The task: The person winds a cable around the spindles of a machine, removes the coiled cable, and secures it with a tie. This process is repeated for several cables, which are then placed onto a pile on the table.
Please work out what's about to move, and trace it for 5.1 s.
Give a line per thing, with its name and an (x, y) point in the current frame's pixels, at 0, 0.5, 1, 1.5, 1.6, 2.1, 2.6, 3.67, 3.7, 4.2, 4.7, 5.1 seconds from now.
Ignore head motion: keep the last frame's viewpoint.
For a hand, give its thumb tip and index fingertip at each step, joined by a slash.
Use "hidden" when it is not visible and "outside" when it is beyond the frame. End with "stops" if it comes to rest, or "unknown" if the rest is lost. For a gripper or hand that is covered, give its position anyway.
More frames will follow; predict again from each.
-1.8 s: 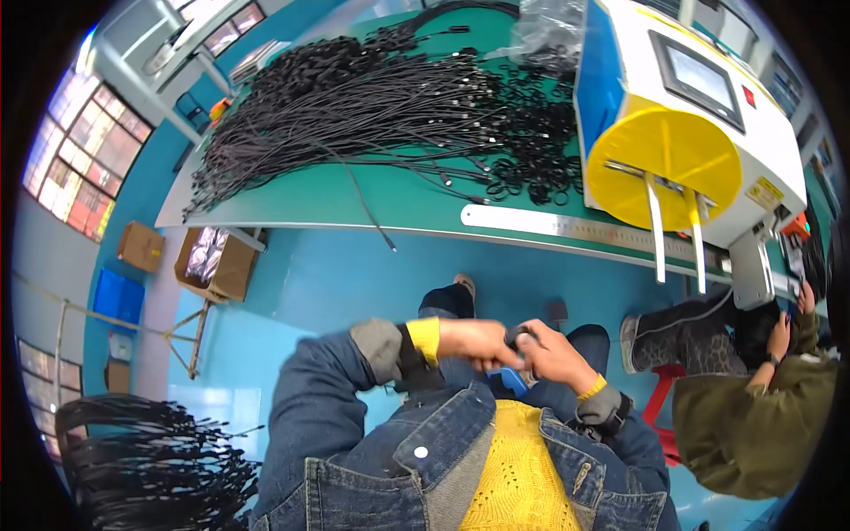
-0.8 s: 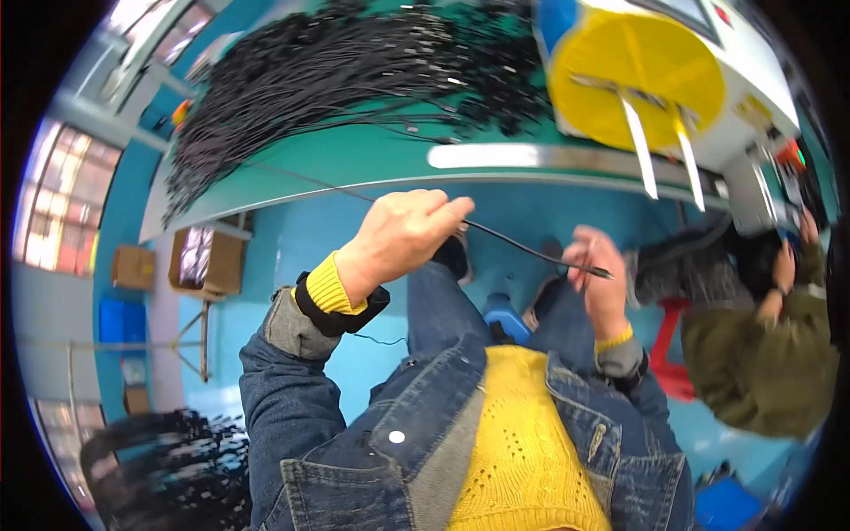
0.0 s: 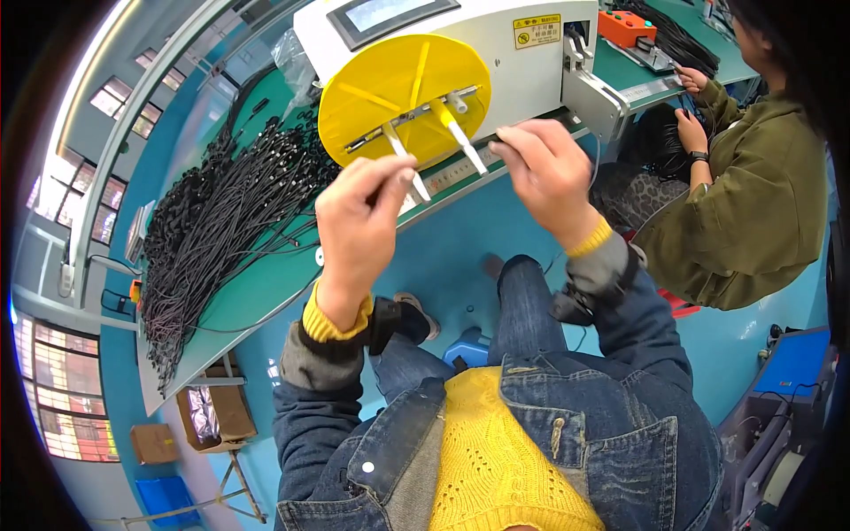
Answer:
black cable: (385, 179) (386, 139) (367, 151) (411, 147) (419, 150) (435, 135) (445, 143) (445, 309) (445, 313) (444, 332) (435, 319) (419, 335)
left hand: (405, 176)/(405, 164) (392, 146)/(390, 138) (374, 164)/(370, 149) (394, 195)/(388, 172) (401, 197)/(392, 170) (439, 174)/(427, 131) (427, 169)/(398, 124) (451, 285)/(460, 300) (451, 289)/(464, 307) (461, 304)/(467, 328) (450, 325)/(457, 339) (438, 345)/(440, 351)
right hand: (503, 145)/(506, 130) (470, 128)/(491, 132) (514, 244)/(532, 249) (508, 260)/(525, 264) (505, 261)/(523, 265) (481, 184)/(502, 192) (452, 170)/(460, 94) (462, 284)/(462, 273) (457, 288)/(458, 277) (464, 308)/(466, 294) (440, 316)/(436, 316) (427, 329)/(418, 325)

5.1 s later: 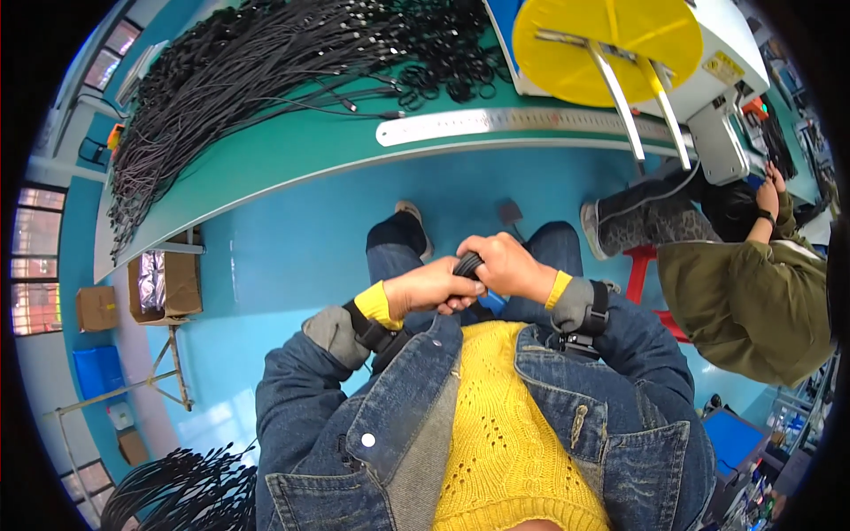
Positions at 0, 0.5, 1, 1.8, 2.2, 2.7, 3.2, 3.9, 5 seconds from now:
black cable: (466, 268) (394, 223) (377, 124) (426, 125) (409, 87) (376, 57) (417, 123) (481, 220) (466, 246)
small black ring tie: hidden hidden (432, 79) (474, 137) (460, 89) (458, 71) (461, 129) (483, 228) (466, 243)
left hand: (485, 288)/(480, 294) (416, 229)/(416, 237) (404, 121)/(411, 128) (454, 133)/(453, 142) (435, 95)/(432, 106) (400, 66)/(397, 69) (456, 127)/(454, 135) (492, 244)/(489, 244) (445, 221)/(480, 238)
right hand: (473, 264)/(464, 255) (424, 113)/(417, 99) (433, 77)/(431, 80) (492, 134)/(479, 138) (467, 78)/(458, 84) (466, 59)/(453, 68) (471, 119)/(458, 133) (490, 249)/(470, 199) (476, 211)/(475, 216)

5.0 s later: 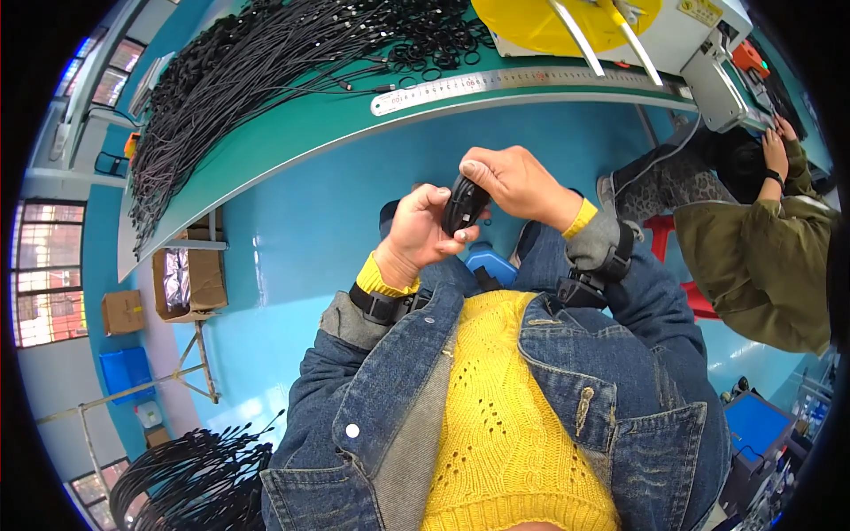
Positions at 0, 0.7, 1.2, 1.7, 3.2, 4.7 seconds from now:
black cable: (465, 204) (476, 229) hidden hidden hidden hidden
black cable: hidden hidden (286, 50) (284, 75) (534, 22) (619, 46)
left hand: (444, 182)/(479, 197) (482, 225)/(475, 224) (300, 39)/(281, 43) (290, 79)/(292, 72) (535, 27)/(534, 20) (615, 73)/(621, 43)
right hand: (469, 168)/(472, 175) (461, 206)/(477, 206) (480, 216)/(484, 226) (505, 174)/(515, 135) (611, 128)/(613, 129) (624, 90)/(636, 95)

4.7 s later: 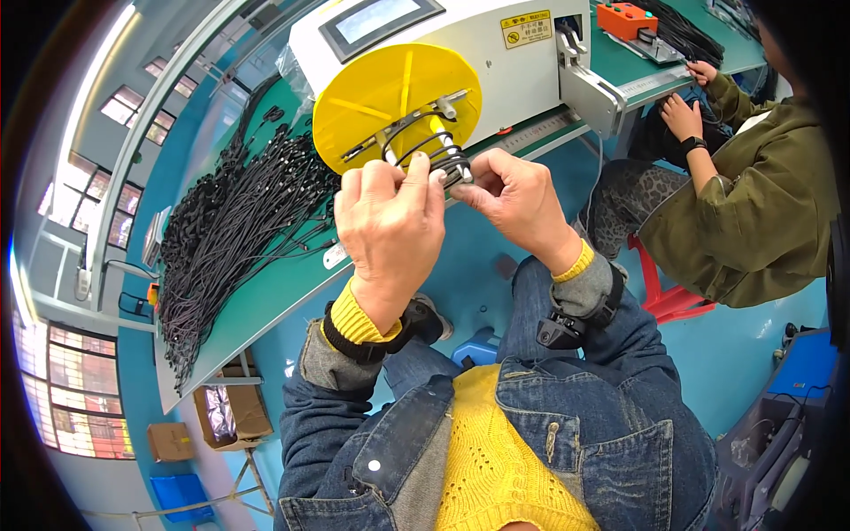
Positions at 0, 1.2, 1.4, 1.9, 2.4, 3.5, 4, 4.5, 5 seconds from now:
black cable: (432, 153) (453, 159) (463, 174) (444, 316) (448, 324) (372, 320) (358, 302) (397, 307) (393, 311)
small black ring tie: hidden hidden hidden hidden hidden (378, 249) (380, 288) (429, 292) (419, 311)
left hand: (433, 183)/(422, 156) (451, 182)/(428, 167) (461, 199)/(438, 187) (433, 279)/(451, 286) (464, 331)/(467, 344) (393, 322)/(395, 324) (370, 295)/(376, 298) (416, 315)/(416, 319) (410, 322)/(417, 308)
right hand: (460, 184)/(475, 178) (447, 170)/(459, 136) (461, 186)/(472, 157) (448, 294)/(447, 283) (448, 322)/(445, 313) (364, 265)/(356, 257) (370, 286)/(381, 296) (429, 309)/(420, 307) (415, 325)/(406, 311)

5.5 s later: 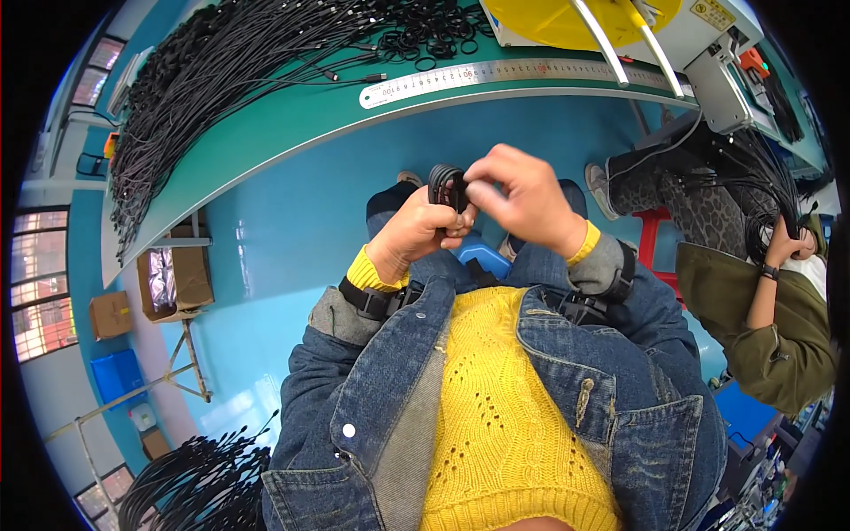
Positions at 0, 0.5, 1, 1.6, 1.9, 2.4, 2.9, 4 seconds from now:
black cable: (448, 190) (462, 235) (424, 206) (406, 179) (405, 183) (427, 181) (383, 185) (450, 177)
small black ring tie: (467, 183) (570, 127) (700, 83) hidden hidden hidden hidden hidden
small black ring tie: hidden hidden hidden hidden hidden hidden (416, 55) (476, 178)
left hand: (458, 225)/(481, 201) (456, 260)/(496, 247) (430, 231)/(457, 214) (414, 206)/(435, 188) (413, 207)/(434, 187) (440, 198)/(453, 186) (404, 196)/(413, 185) (480, 182)/(481, 186)
right hand: (484, 174)/(480, 175) (550, 135)/(545, 137) (713, 87)/(705, 84) unknown

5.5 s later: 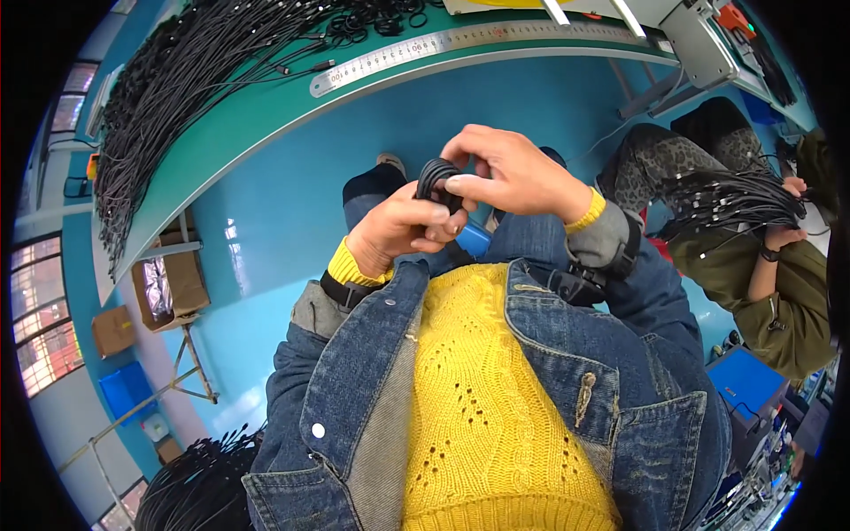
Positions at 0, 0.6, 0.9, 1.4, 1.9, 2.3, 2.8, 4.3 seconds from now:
black cable: (440, 185) (454, 191) (456, 215) (416, 190) hidden hidden hidden hidden
black cable: hidden hidden hidden hidden (231, 92) (323, 184) (466, 216) outside
left hand: (442, 211)/(466, 199) (476, 220)/(471, 215) (470, 230)/(471, 220) (430, 194)/(414, 214) (241, 100)/(242, 88) (324, 190)/(323, 180) (468, 237)/(470, 249) outside
right hand: (461, 177)/(459, 163) (449, 190)/(461, 174) (450, 187)/(459, 189) (462, 183)/(469, 197) (487, 212)/(491, 216) (515, 129)/(502, 90) (574, 171)/(579, 142) (572, 138)/(571, 140)

